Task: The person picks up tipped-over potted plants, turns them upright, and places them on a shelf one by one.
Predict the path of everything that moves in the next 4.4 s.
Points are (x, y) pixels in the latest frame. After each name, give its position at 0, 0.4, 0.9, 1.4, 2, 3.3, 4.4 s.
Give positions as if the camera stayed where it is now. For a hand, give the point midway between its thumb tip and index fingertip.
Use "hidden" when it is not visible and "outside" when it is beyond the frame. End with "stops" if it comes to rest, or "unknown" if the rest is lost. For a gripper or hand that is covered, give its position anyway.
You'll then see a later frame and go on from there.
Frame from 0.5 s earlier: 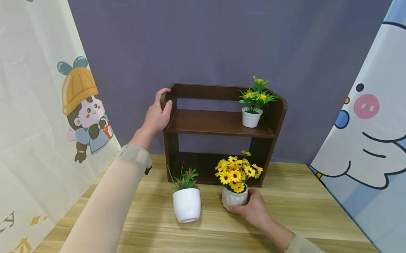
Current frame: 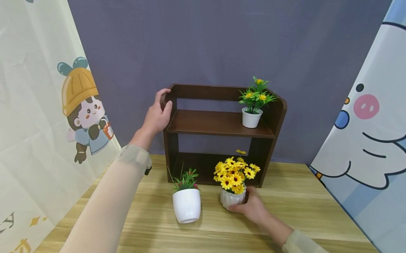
yellow daisies in ribbed white pot: (233, 190) (234, 191) (233, 191) (233, 192) (233, 192) (236, 173) (223, 126)
right hand: (239, 199) (239, 200) (240, 200) (244, 196) (239, 195) (240, 180) (227, 137)

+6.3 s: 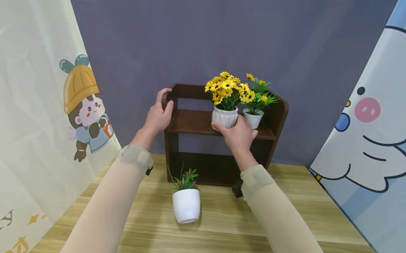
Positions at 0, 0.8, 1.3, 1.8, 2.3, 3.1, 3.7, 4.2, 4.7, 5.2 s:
right hand: (225, 121) (230, 121) (230, 120) (229, 120) (230, 120) (240, 139) (237, 170) (228, 194) (213, 205) (201, 207)

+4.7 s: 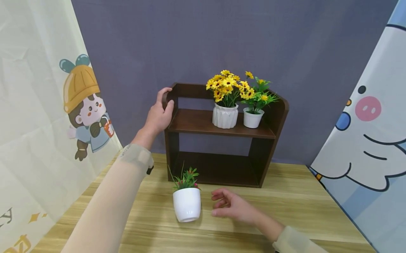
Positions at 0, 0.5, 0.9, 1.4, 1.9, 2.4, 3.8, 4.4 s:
right hand: (214, 204) (202, 206) (196, 204) (192, 205) stops

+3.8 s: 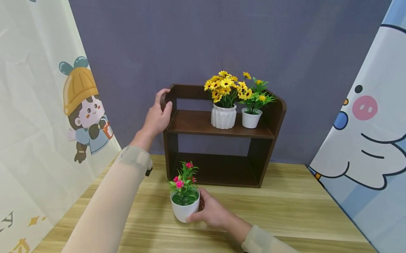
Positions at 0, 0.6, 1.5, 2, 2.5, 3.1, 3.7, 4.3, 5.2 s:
pink flowers in smooth white pot: (185, 199) (184, 199) (184, 199) (183, 198) (186, 194) (190, 182) (192, 170) (192, 153) (190, 125)
right hand: (190, 206) (189, 207) (187, 206) (187, 207) (189, 202) (195, 191) (196, 178) (196, 160) (194, 133)

